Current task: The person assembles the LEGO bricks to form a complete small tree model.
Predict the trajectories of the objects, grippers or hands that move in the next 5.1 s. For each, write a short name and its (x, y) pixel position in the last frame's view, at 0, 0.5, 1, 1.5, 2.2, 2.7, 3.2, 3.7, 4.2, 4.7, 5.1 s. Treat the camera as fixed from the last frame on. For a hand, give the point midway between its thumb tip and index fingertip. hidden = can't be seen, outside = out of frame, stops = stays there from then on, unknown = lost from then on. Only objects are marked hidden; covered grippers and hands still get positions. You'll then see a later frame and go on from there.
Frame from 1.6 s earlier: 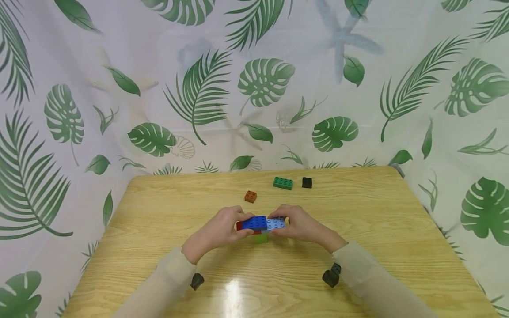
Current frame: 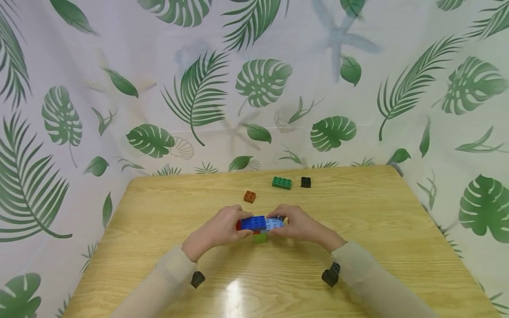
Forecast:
black square LEGO brick: (305, 182) (305, 182) (305, 182) (306, 181) (306, 182) (292, 182) (282, 191) (276, 205) (273, 216) (272, 220) (272, 221)
right hand: (275, 220) (292, 194) (308, 180) (310, 178) (309, 179) (297, 181) (287, 190) (282, 202) (279, 212) stops

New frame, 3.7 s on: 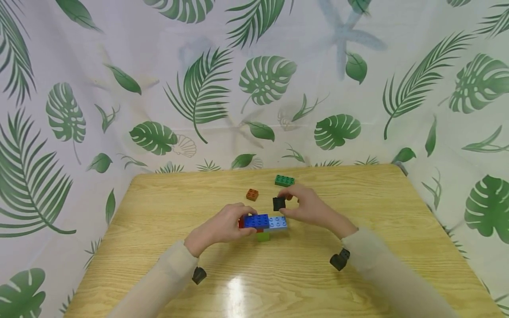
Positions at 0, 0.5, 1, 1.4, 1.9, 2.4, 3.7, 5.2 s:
black square LEGO brick: (279, 204) (276, 215) (275, 219) stops
right hand: (285, 201) (282, 211) (281, 215) (281, 215) (281, 216) (280, 218) (280, 216) (295, 179)

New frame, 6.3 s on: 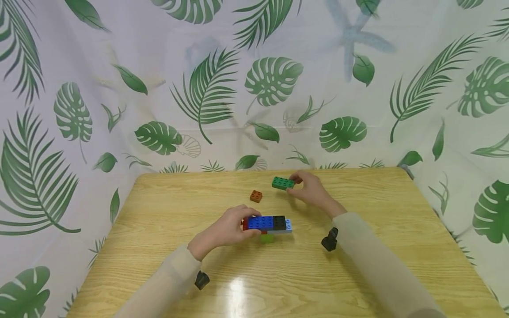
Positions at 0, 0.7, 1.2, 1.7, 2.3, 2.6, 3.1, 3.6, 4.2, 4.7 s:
green long LEGO brick: (282, 184) (274, 197) (269, 212) (267, 216) stops
left hand: (269, 220) (268, 219) (267, 218) (266, 220) (266, 221) (268, 217) (269, 213) (268, 215) (264, 197) (262, 189)
right hand: (293, 183) (285, 197) (282, 209) (280, 213) stops

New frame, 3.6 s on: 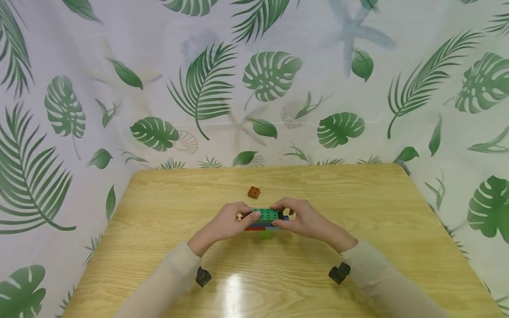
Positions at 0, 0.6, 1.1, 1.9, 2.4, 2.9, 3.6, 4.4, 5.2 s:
orange-brown square LEGO brick: (254, 192) (254, 192) (254, 192) (254, 192) (254, 193) (252, 187) (258, 196) (264, 208) (264, 210)
left hand: (266, 211) (262, 194) (260, 185) (262, 189) (260, 191) (259, 186) (264, 194) (270, 206) (270, 210)

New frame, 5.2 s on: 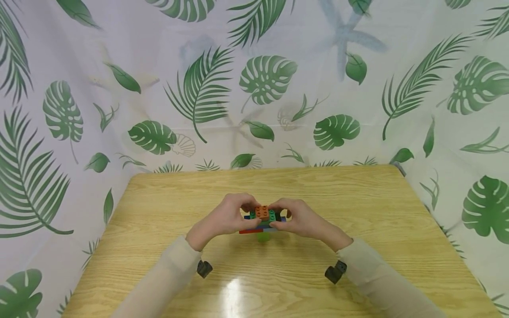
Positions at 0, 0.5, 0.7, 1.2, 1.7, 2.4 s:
dark blue long LEGO brick: (256, 227) hidden hidden hidden (249, 222) (257, 201)
black square LEGO brick: (278, 218) (278, 218) (278, 218) (278, 218) (278, 218) (272, 200)
green long LEGO brick: (266, 219) (266, 219) (266, 220) (266, 220) (263, 220) (260, 193)
orange-brown square LEGO brick: (262, 212) (262, 212) (262, 213) (263, 213) (262, 213) (260, 186)
LEGO tree base with lime trunk, red and light blue branches: (263, 231) (263, 231) (263, 231) (263, 231) (264, 232) (261, 213)
left hand: (267, 211) (268, 213) (268, 213) (268, 212) (265, 218) (261, 194)
right hand: (276, 213) (275, 213) (275, 213) (275, 213) (275, 212) (277, 196)

